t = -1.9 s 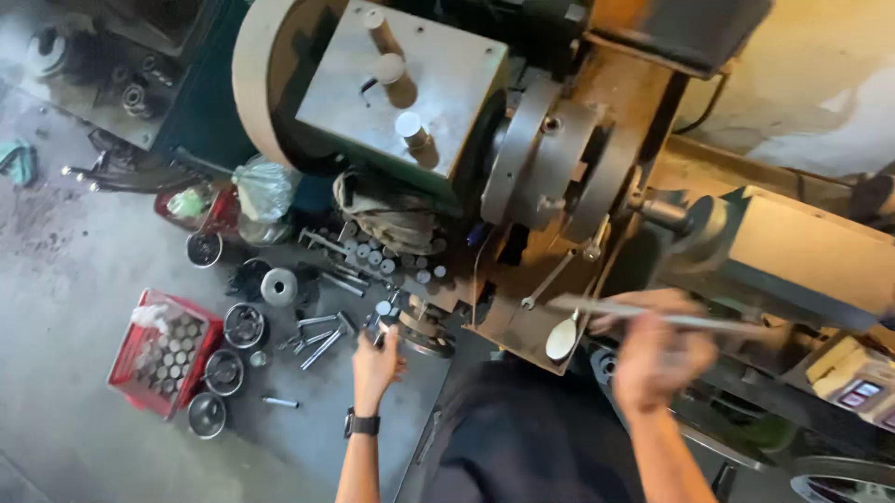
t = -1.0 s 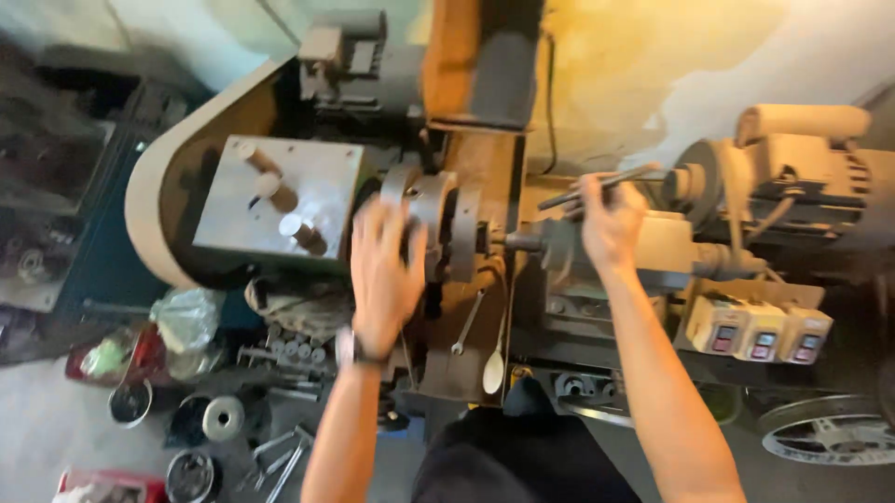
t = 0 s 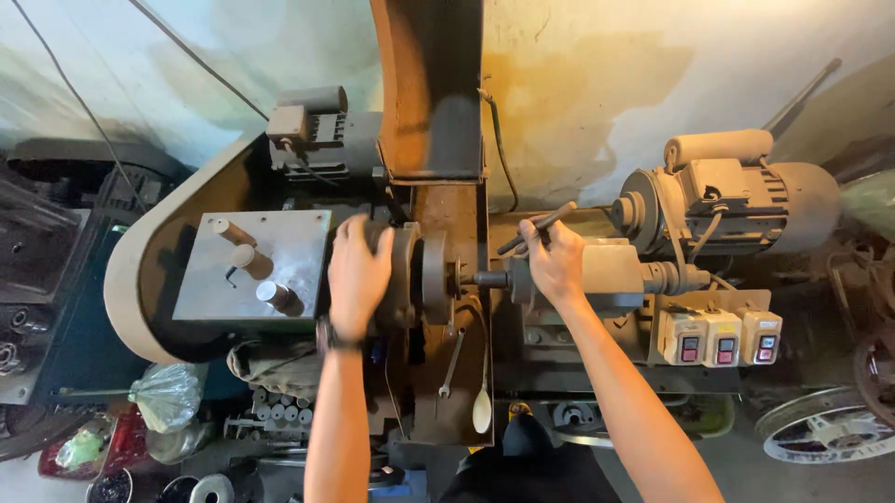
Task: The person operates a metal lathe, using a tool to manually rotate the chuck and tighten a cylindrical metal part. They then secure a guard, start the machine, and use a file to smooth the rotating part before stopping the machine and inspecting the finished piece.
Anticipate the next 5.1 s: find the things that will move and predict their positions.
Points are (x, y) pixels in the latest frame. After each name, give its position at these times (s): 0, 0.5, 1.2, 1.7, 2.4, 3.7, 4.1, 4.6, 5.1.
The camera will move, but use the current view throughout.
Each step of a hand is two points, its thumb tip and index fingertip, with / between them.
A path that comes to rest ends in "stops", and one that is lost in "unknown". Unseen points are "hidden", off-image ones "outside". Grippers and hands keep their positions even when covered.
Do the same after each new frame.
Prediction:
metal T-handle chuck key: (537, 229) (550, 232) (434, 414) (546, 224) (537, 229) (534, 231) (538, 230) (492, 195) (498, 188)
left hand: (388, 232)/(360, 215) (380, 362)/(354, 346) (342, 473)/(317, 482) (357, 327)/(357, 313) (379, 336)/(351, 319) (382, 241)/(353, 221) (381, 264)/(346, 239) (381, 227)/(361, 239) (385, 229)/(359, 240)
right hand: (523, 222)/(526, 228) (538, 224)/(541, 228) (423, 422)/(414, 425) (545, 214)/(543, 215) (523, 224)/(523, 231) (522, 226)/(523, 232) (525, 224)/(526, 226) (492, 183)/(484, 192) (489, 180)/(487, 191)

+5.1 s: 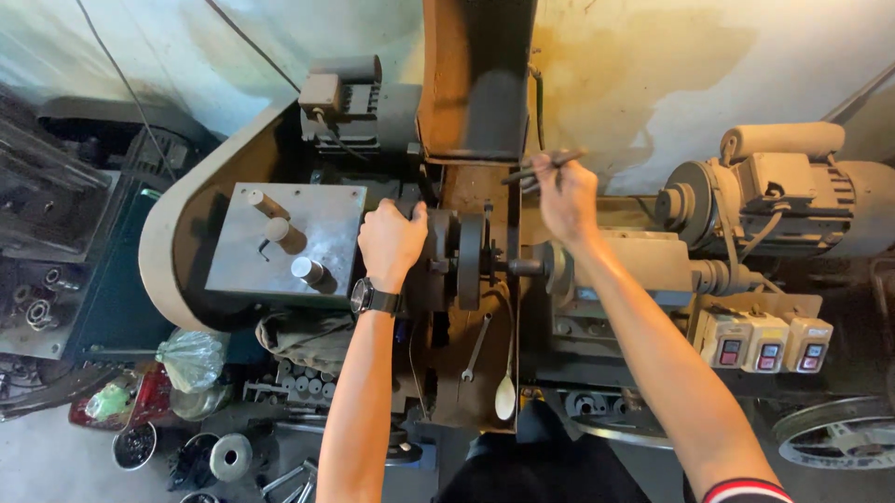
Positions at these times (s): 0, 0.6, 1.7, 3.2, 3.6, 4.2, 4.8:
metal T-handle chuck key: (544, 168) (571, 204) (580, 203) hidden hidden (577, 205) (587, 205)
round steel lathe chuck: (434, 258) (431, 257) (435, 257) (419, 259) (466, 236) (432, 253) (438, 250)
left hand: (422, 204)/(393, 215) (421, 335)/(398, 313) (413, 215)/(389, 197) (420, 311)/(385, 297) (432, 193)/(433, 199) (420, 325)/(391, 309) (418, 282)/(390, 259)
right hand: (536, 159)/(532, 170) (560, 198)/(562, 203) (568, 197)/(567, 204) unknown

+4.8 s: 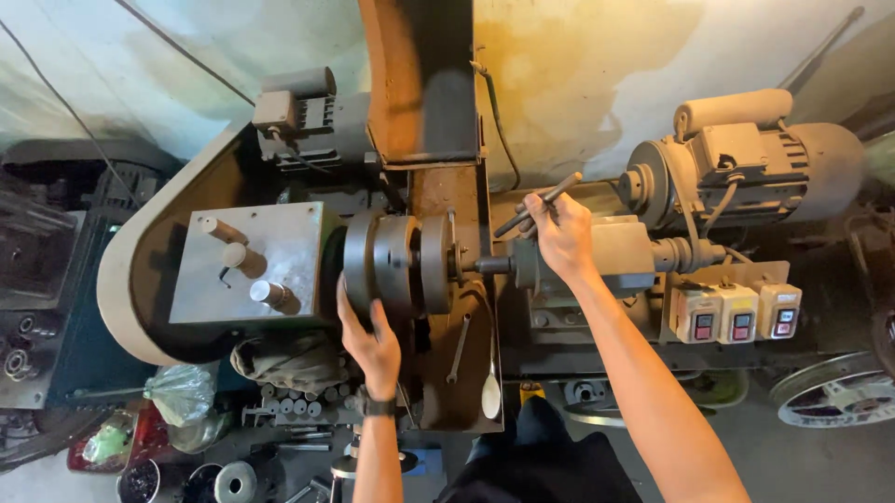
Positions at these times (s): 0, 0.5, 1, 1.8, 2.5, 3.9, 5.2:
metal T-handle chuck key: (538, 204) (520, 202) (452, 180) (538, 201) (540, 202) (514, 355) (549, 206)
left hand: (379, 300)/(347, 280) (373, 213)/(352, 214) (383, 210)/(357, 225) (364, 274)/(342, 261) (379, 228)/(356, 223) (346, 460)/(334, 471) (381, 209)/(360, 217)
right hand: (529, 196)/(525, 204) (519, 179)/(513, 190) (438, 178)/(452, 196) (526, 196)/(527, 196) (532, 194)/(530, 202) (518, 339)/(505, 350) (538, 200)/(535, 202)

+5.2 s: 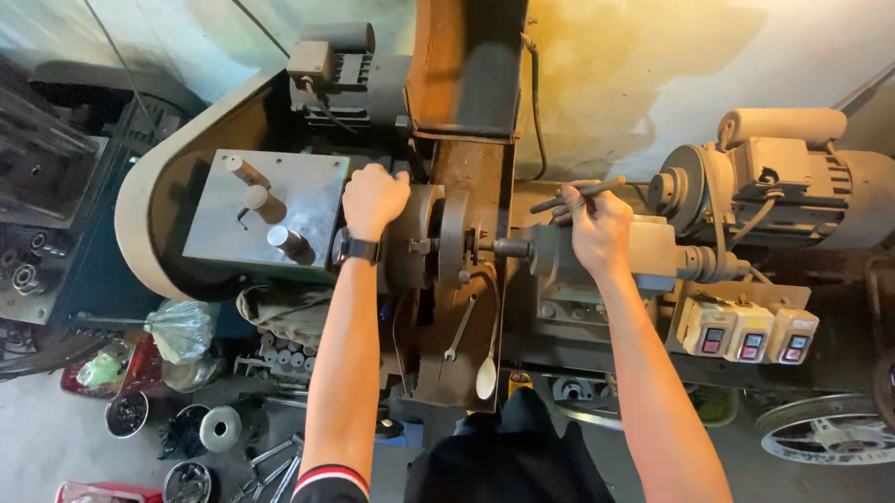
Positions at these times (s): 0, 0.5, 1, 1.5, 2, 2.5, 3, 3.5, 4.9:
metal T-handle chuck key: (578, 196) (575, 199) (582, 199) (578, 274) (476, 366) (585, 197) (580, 201) (580, 199) (492, 150)
left hand: (404, 176)/(382, 181) (395, 305)/(366, 286) (396, 222)/(374, 208) (330, 412)/(311, 413) (337, 419)/(324, 429) (389, 319)/(372, 296) (397, 188)/(375, 187) (388, 273)/(355, 251) (404, 179)/(381, 193)
right hand: (568, 188)/(564, 189) (565, 190)/(563, 196) (572, 192)/(568, 198) (611, 261)/(589, 266) (474, 363)/(462, 369) (583, 187)/(574, 195) (575, 189)/(567, 198) (573, 187)/(567, 200) (485, 135)/(490, 155)

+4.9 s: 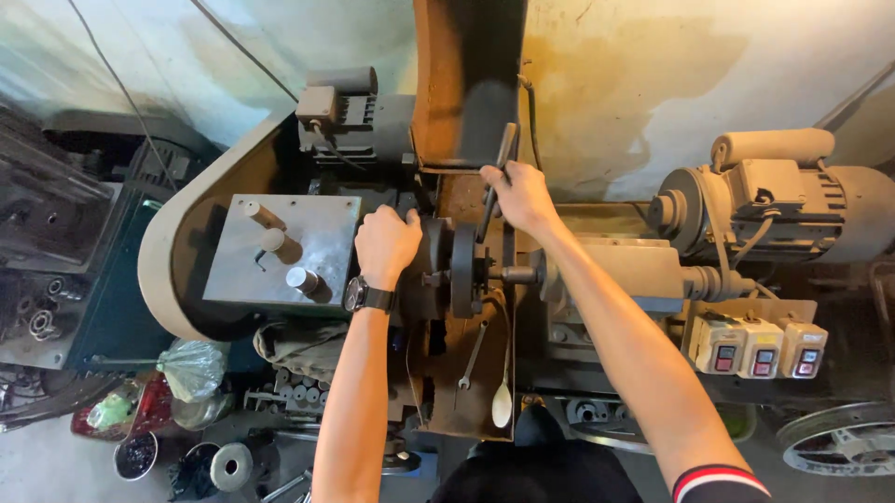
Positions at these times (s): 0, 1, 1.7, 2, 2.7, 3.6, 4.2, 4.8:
metal T-handle chuck key: (496, 179) (561, 211) (564, 210) (560, 215) (561, 213) (565, 210) (500, 183) (517, 171)
left hand: (414, 211)/(392, 224) (405, 303)/(376, 287) (411, 256)/(387, 241) (414, 332)/(386, 316) (406, 280)/(380, 262) (402, 284)/(375, 263) (411, 216)/(388, 227) (412, 216)/(385, 224)
right hand: (489, 165)/(494, 184) (552, 203)/(550, 210) (553, 203)/(553, 207) (551, 204)/(551, 209) (553, 203)/(553, 211) (556, 199)/(555, 211) (492, 171)/(496, 190) (509, 161)/(514, 180)

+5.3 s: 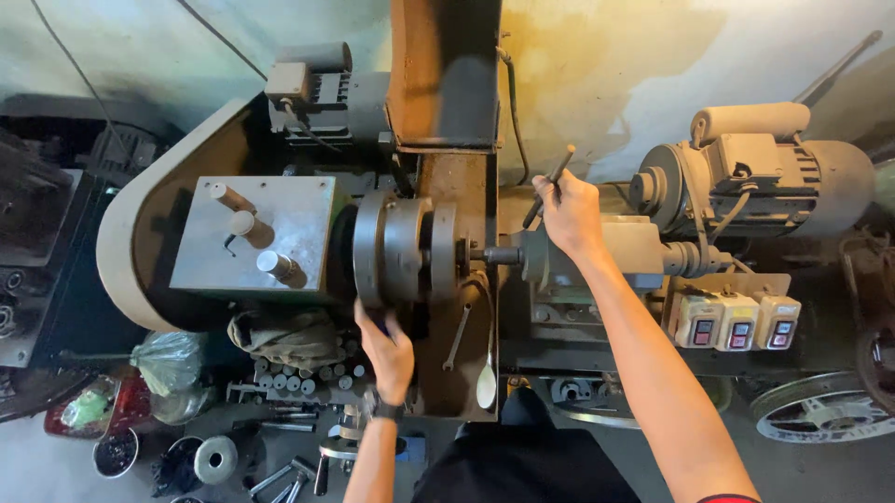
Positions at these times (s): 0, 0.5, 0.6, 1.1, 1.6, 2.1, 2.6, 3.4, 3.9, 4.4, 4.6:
metal T-handle chuck key: (550, 186) (549, 190) (549, 189) (546, 188) (552, 186) (548, 175) (494, 157) (533, 198) hidden hidden hidden
round steel lathe chuck: (404, 250) (409, 254) (406, 251) (404, 254) (406, 250) (407, 252) (411, 254) (398, 257) (397, 258) (395, 259) (434, 263)
left hand: (392, 315)/(359, 295) (389, 203)/(364, 208) (382, 228)/(357, 215) (379, 275)/(344, 259) (381, 245)/(347, 225) (394, 197)/(369, 210) (394, 197)/(369, 208) (389, 331)/(364, 310) (435, 188)/(417, 180) (406, 308)/(368, 300) (407, 220)/(387, 215)
right hand: (538, 180)/(542, 185) (541, 181)/(542, 185) (541, 182)/(540, 184) (537, 180)/(538, 183) (544, 175)/(545, 181) (543, 165)/(536, 174) (491, 149)/(486, 157) (502, 192)/(516, 193) (148, 303)/(168, 290) (233, 252)/(245, 244) (335, 204)/(345, 197)

